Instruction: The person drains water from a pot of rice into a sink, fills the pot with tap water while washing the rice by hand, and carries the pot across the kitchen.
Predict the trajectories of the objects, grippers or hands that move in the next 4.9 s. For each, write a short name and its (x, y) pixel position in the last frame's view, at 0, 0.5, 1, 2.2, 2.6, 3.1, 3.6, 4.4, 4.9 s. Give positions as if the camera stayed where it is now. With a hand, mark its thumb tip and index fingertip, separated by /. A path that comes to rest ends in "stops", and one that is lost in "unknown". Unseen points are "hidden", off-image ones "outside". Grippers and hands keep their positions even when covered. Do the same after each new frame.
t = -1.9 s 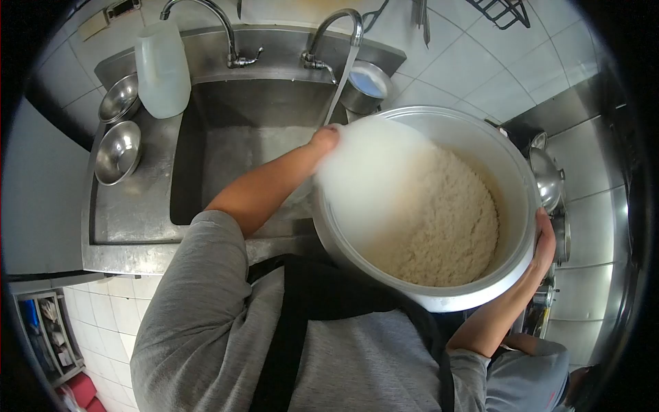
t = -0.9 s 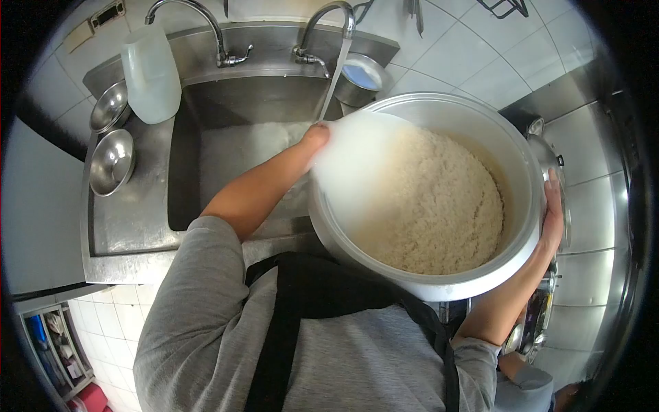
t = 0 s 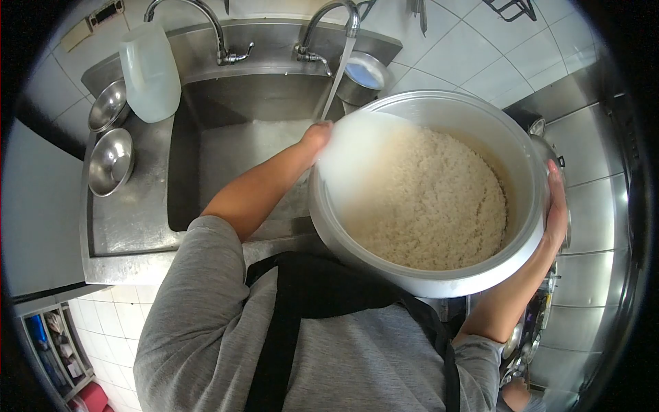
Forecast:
left hand: (331, 122)/(336, 129) (328, 123)/(333, 130) (326, 123)/(331, 126) (322, 127)/(328, 132) stops
right hand: (557, 174)/(547, 161) (557, 166)/(547, 156) (557, 161)/(547, 150) (559, 157)/(548, 145) (559, 156)/(549, 145) (560, 157)/(551, 146) stops

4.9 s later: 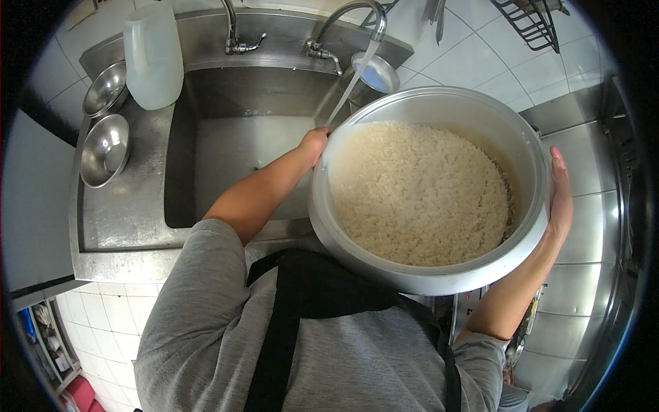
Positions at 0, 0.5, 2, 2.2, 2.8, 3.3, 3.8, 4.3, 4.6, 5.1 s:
large metal rice pot: (429, 191) (432, 190) (362, 151) (349, 154) (345, 159) (351, 153) (348, 155) stops
left hand: (325, 127)/(334, 136) (324, 124)/(337, 137) (242, 96)/(255, 106) (233, 89)/(240, 101) (230, 110)/(240, 118) (231, 125)/(237, 129) (226, 125)/(236, 127) (225, 125)/(238, 129) (221, 126)/(234, 129) (223, 127)/(230, 129)
right hand: (559, 160)/(551, 148) (561, 166)/(554, 152) (451, 127)/(449, 122) (438, 131)/(440, 123) (387, 115)/(383, 95) (342, 80)/(337, 82) (342, 75)/(332, 78) (333, 85)/(323, 91) (297, 103)/(278, 116) (336, 71)/(322, 72)

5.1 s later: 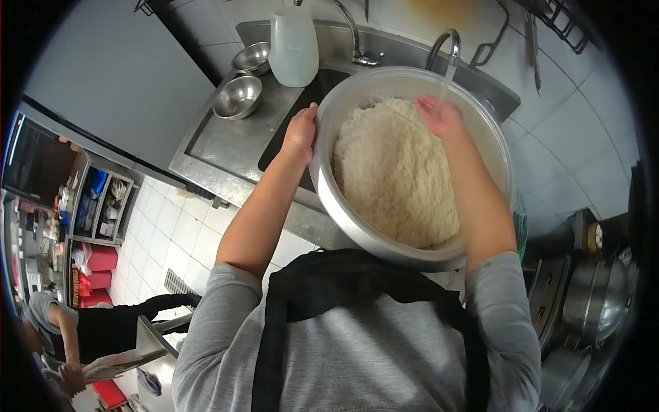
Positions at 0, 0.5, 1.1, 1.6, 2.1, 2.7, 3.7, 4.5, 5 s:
large metal rice pot: (413, 168) (391, 154) (393, 154) (392, 153) (384, 158) (385, 156) (388, 153) (402, 158) (405, 160)
left hand: (315, 105)/(323, 110) (325, 114)/(316, 111) (323, 109)/(316, 110) (321, 109)/(316, 111) (317, 109)/(312, 111) (320, 109)/(314, 110) (320, 108)/(316, 111) (321, 106)/(323, 108) (321, 103)/(325, 107)
right hand: (430, 96)/(419, 94) (351, 120)/(348, 118) (440, 188)/(424, 167) (369, 135)/(363, 122) (419, 182)/(418, 153) (421, 94)/(422, 96) (410, 133)/(403, 114) (373, 127)/(367, 121) (423, 162)/(425, 135)

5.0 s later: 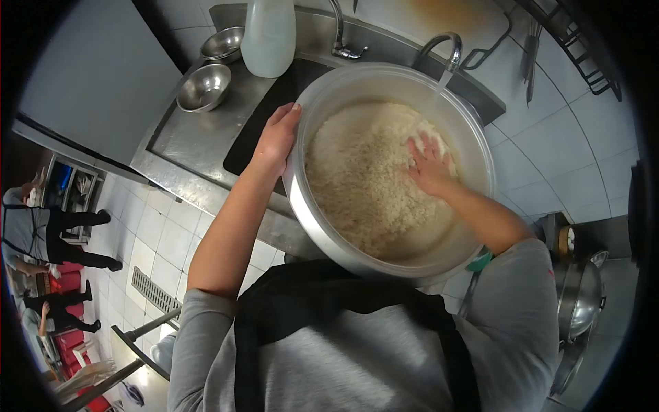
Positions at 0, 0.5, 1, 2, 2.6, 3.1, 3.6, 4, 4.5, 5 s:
right hand: (402, 169)/(407, 140) (427, 181)/(424, 182) (395, 115)/(399, 107) (387, 248)/(361, 235) (413, 84)/(404, 91) (337, 115)/(340, 115) (430, 190)/(425, 190) (397, 108)/(392, 102) (435, 241)/(423, 239) (362, 109)/(352, 108)

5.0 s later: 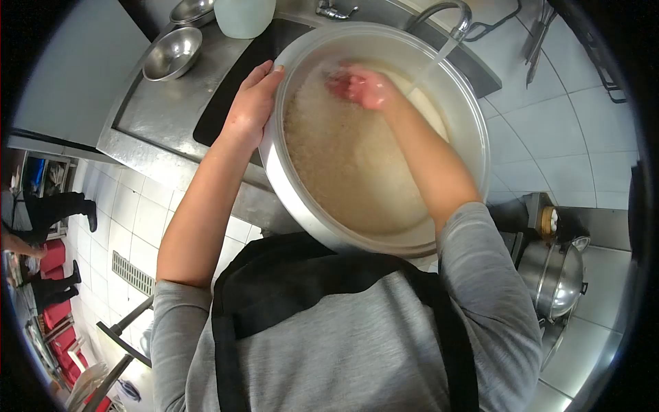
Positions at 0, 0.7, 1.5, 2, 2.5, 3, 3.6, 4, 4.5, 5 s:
large metal rice pot: (376, 139) (377, 142) (366, 135) (356, 132) (360, 132) (364, 139) (369, 145) (374, 143) (378, 146) (379, 148)
left hand: (281, 64)/(278, 65) (284, 66)/(276, 65) (280, 73)/(278, 68) (280, 70)/(265, 67) (282, 70)/(266, 67) (283, 72)/(266, 68) (292, 79)/(262, 67) (293, 79)/(262, 66) (298, 89)/(261, 66) (298, 99)/(259, 67)
right hand: (350, 72)/(337, 70) (335, 165)/(326, 135) (357, 120)/(377, 94) (341, 200)/(324, 170) (345, 128)/(331, 103) (409, 178)/(396, 159) (377, 135)/(372, 130) (343, 118)/(357, 131) (348, 125)/(362, 126) (348, 127)/(362, 128)

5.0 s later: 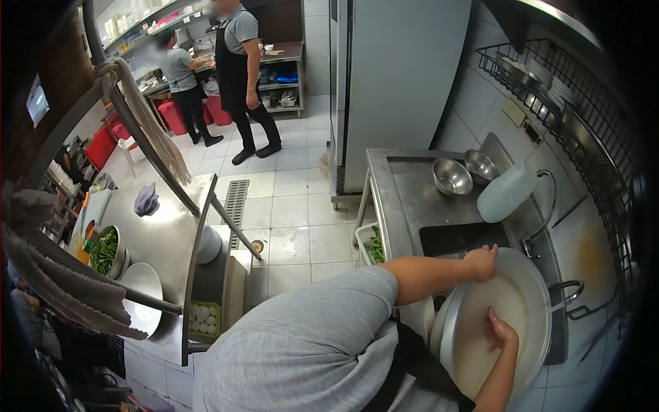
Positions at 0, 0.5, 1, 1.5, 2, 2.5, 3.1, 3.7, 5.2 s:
right hand: (490, 310)/(486, 322) (490, 310)/(488, 318) (493, 309)/(488, 318) (494, 310)/(486, 320) (492, 312)/(487, 321) (492, 311)/(486, 321) (492, 312)/(488, 322) (493, 311)/(488, 320) (551, 336)/(547, 337)

